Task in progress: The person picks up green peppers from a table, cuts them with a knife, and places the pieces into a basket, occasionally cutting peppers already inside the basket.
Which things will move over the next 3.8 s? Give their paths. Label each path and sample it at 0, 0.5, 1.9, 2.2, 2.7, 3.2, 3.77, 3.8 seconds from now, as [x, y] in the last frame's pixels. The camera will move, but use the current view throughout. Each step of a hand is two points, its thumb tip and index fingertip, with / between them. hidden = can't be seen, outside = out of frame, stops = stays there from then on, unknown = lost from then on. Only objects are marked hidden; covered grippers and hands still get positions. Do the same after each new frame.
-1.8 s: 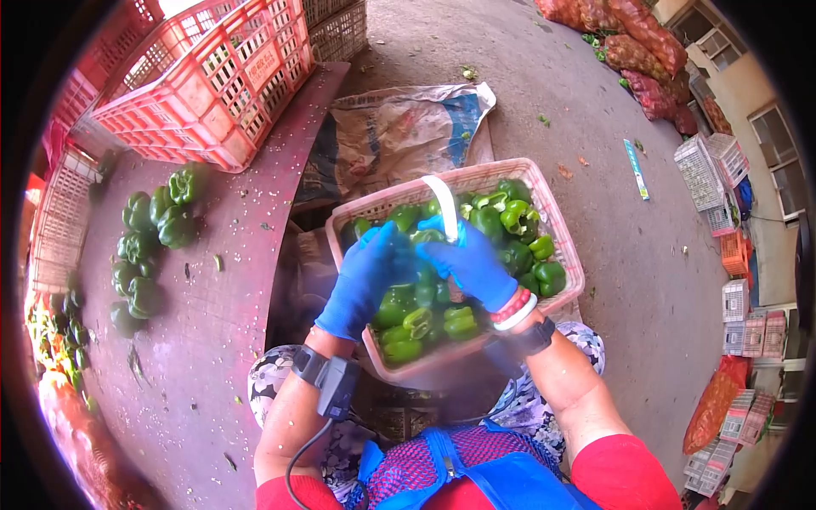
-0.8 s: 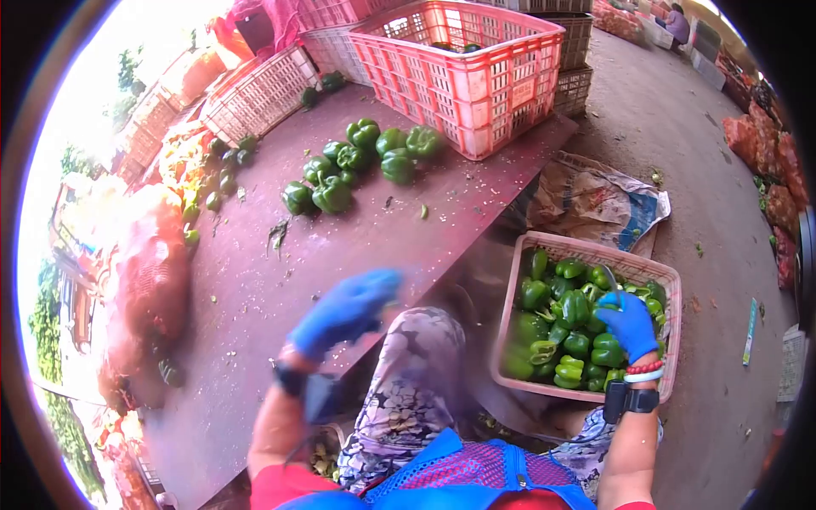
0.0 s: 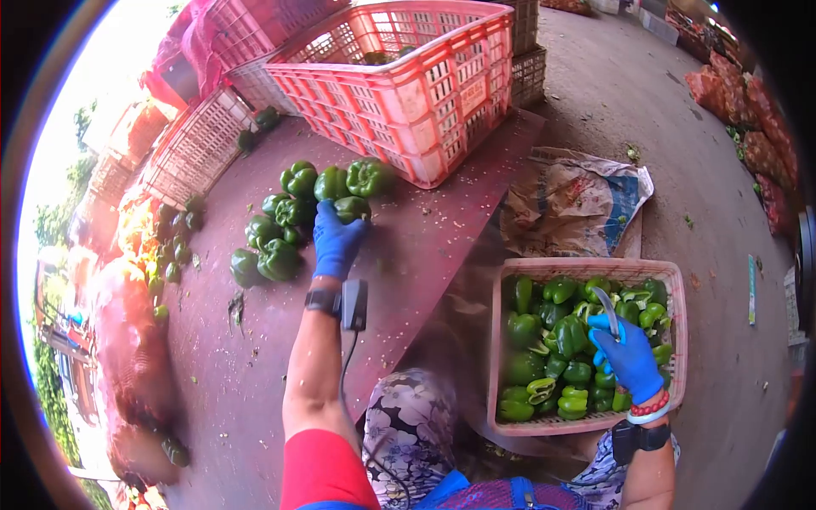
curved knife: [612, 321] [606, 343] [600, 333] [625, 337] [680, 338] [663, 349] hidden hidden
green pepper: [351, 210] [569, 344] [567, 341] [575, 347] [513, 272] [572, 298] [594, 336] [589, 341]
left hand: [371, 218]/[341, 200] [557, 366]/[554, 310] [564, 363]/[569, 310] [566, 356]/[576, 320] [501, 268]/[516, 255] [559, 301]/[565, 279] [591, 369]/[590, 314] [586, 368]/[584, 318]
right hand: [594, 334]/[592, 324] [578, 378]/[574, 311] [563, 366]/[586, 303] [586, 362]/[593, 324] [667, 321]/[665, 316] [643, 355]/[674, 345] [588, 362]/[603, 310] [586, 369]/[599, 316]

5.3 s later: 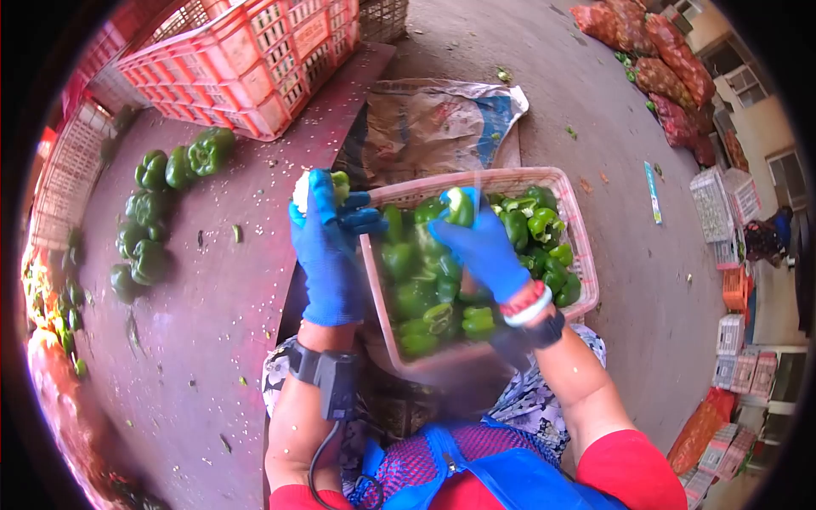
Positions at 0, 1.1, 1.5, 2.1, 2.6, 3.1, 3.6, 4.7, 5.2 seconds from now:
curved knife: [477, 217] [420, 265] [499, 222] [459, 245] [419, 249] [467, 249] [443, 263] [441, 275] [442, 259]
green pepper: [319, 194] [388, 296] [398, 237] [428, 252] [407, 255] [330, 273] hidden hidden hidden
green pepper: [149, 261] [149, 261] [149, 261] [149, 261] [149, 261] [149, 261] [149, 261] [411, 251] [429, 245]
left hand: [317, 182]/[334, 178] [397, 316]/[384, 253] [415, 242]/[415, 234] [437, 254]/[437, 239] [411, 250]/[415, 254] [312, 262]/[354, 262] [182, 388]/[168, 381] [432, 280]/[405, 249] [442, 262]/[416, 236]
right hand: [431, 231]/[439, 205] [400, 301]/[392, 287] [456, 231]/[457, 239] [438, 268]/[437, 250] [420, 265]/[427, 251] [455, 265]/[464, 245] [435, 248]/[417, 248] [443, 288]/[463, 221] [455, 275]/[469, 223]

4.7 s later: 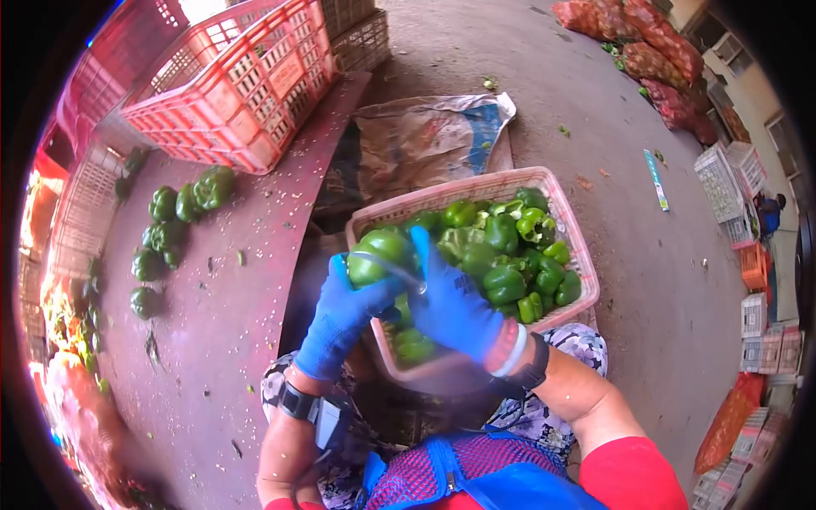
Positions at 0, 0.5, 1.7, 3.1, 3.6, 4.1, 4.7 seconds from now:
curved knife: [408, 278] [416, 265] hidden [452, 231] [456, 237] [488, 226] [535, 194]
green pepper: [379, 259] [402, 253] [471, 231] [422, 242] [425, 233] hidden hidden
left hand: [395, 282]/[374, 258] [410, 266]/[384, 245] [376, 242]/[368, 212] [429, 263]/[411, 250] [418, 254]/[406, 254] [356, 212]/[372, 195] [385, 224]/[400, 232]
right hand: [412, 291]/[424, 227] [431, 280]/[439, 228] [494, 218]/[453, 218] [422, 253]/[421, 223] [428, 245]/[415, 245] [467, 231]/[464, 233] [527, 203]/[532, 194]

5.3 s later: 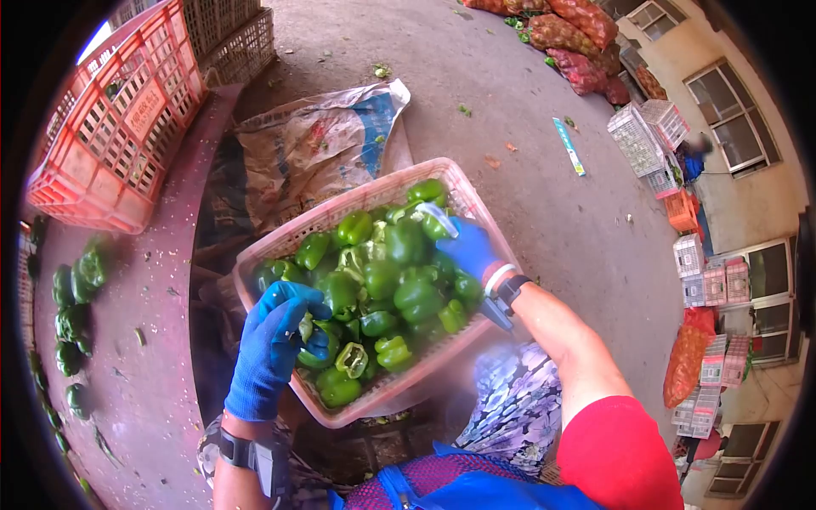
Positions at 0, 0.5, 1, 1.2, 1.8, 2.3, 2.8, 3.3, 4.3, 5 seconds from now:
curved knife: [445, 223] [479, 196] [456, 198] [462, 216] [431, 232] [465, 258] [326, 315] [322, 297] [329, 318] [345, 321]
cut green pepper piece: hidden hidden hidden hidden hidden [318, 344] [303, 339] [285, 332] [291, 348] [308, 312]
left hand: [296, 298]/[315, 297] [304, 301]/[319, 301] [300, 295]/[307, 309] [297, 295]/[303, 312] [283, 294]/[292, 310] [324, 346]/[301, 322] [338, 348]/[318, 323] [263, 309]/[281, 313] [223, 451]/[224, 434] [298, 314]/[309, 302]
right hand: [437, 242]/[440, 226] [467, 216]/[471, 210] [448, 216]/[453, 207] [454, 228]/[452, 226] [434, 248]/[434, 237] [441, 248]/[438, 251] [332, 331]/[312, 313] [319, 332]/[323, 324] [320, 340]/[325, 337] [331, 343]/[332, 307]

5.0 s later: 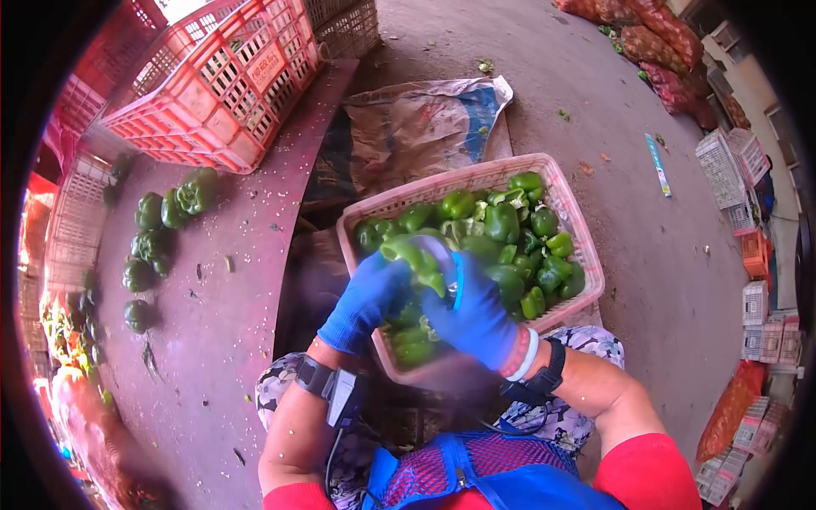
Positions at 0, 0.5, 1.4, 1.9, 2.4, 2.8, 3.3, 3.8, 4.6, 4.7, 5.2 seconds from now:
curved knife: [449, 270] [437, 240] [421, 232] [434, 245] [431, 267] [451, 247] [435, 240] [425, 249] [412, 257] stops
green pepper: [173, 208] [173, 208] [173, 208] [173, 208] [173, 208] [173, 208] [173, 208] [173, 208] [173, 208] [173, 208] [180, 224]
green pepper: [152, 244] [152, 244] [152, 244] [152, 244] [152, 244] [152, 244] [162, 243] [184, 295] [204, 343] stops
green pepper: [139, 274] [139, 274] [139, 274] [139, 274] [139, 274] [139, 274] [139, 274] [136, 288] [184, 347] [188, 369] [188, 369]
dark green pepper: [139, 315] [139, 315] [139, 315] [139, 315] [139, 315] [139, 315] [139, 315] [139, 315] [155, 351] [153, 341] [153, 341]
green pepper: [132, 254] [132, 254] [132, 254] [132, 254] [132, 254] [132, 254] [138, 247] [139, 291] [152, 368] [153, 369] [158, 376]
small green pepper: [161, 265] [161, 265] [161, 265] [161, 265] [161, 265] [161, 265] [161, 265] [182, 318] [214, 376] stops
cut green pepper piece: [414, 259] [417, 262] [390, 253] [414, 282] [303, 292] hidden hidden hidden hidden hidden hidden
left hand: [404, 260]/[414, 253] [402, 289]/[408, 278] [397, 270]/[389, 255] [417, 288]/[404, 271] [273, 296]/[317, 274] [228, 449]/[219, 451] [156, 213]/[134, 208] [171, 265]/[164, 264] [153, 304]/[160, 307] [156, 275]/[155, 280] [177, 211]/[171, 208]
right hand: [430, 289]/[440, 255] [418, 283]/[413, 240] [400, 252]/[403, 241] [410, 248]/[408, 267] [420, 291]/[427, 283] [438, 230]/[427, 234] [434, 238]/[427, 240] [420, 245]/[418, 247] [407, 257]/[406, 258] stops

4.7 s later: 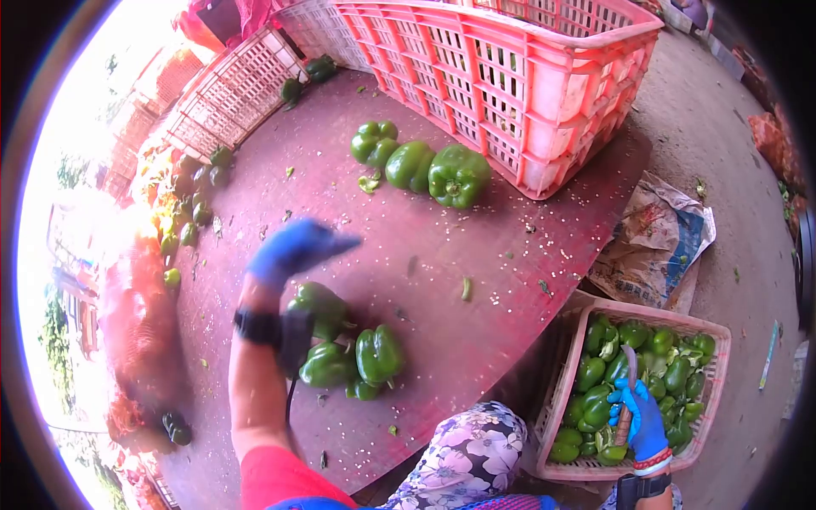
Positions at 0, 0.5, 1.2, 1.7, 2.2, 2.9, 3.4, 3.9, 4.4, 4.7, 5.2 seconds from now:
curved knife: [629, 389] [635, 389] [639, 406] [648, 412] [699, 424] [685, 419] [691, 423] [696, 426] [726, 425] [733, 426] hidden
large green pepper: [458, 176] [475, 191] stops
green pepper: [411, 166] [421, 198] [450, 323] [473, 334] [679, 408] [676, 390] [669, 391] [669, 423] [678, 426] [706, 429] [662, 431]
green pepper: [374, 143] [398, 160] [440, 241] [515, 409] stops
green pepper: [277, 332] [279, 341] [281, 352] stops
left hand: [358, 240]/[341, 236] [433, 184]/[415, 169] [431, 247]/[401, 215] [490, 351]/[498, 303] [682, 424]/[678, 385] [675, 408]/[670, 389] [671, 407]/[664, 391] [663, 447]/[665, 405] [644, 410]/[661, 375] [675, 373]/[677, 359] [648, 427]/[654, 408]
right hand: [630, 388]/[622, 384] [633, 391]/[625, 386] [634, 413]/[624, 404] [641, 421]/[632, 413] [684, 441]/[692, 388] [683, 424]/[712, 394] [677, 404]/[706, 380] [669, 460]/[687, 399] [723, 444]/[707, 401] [732, 440]/[719, 394] [681, 448]/[674, 413]

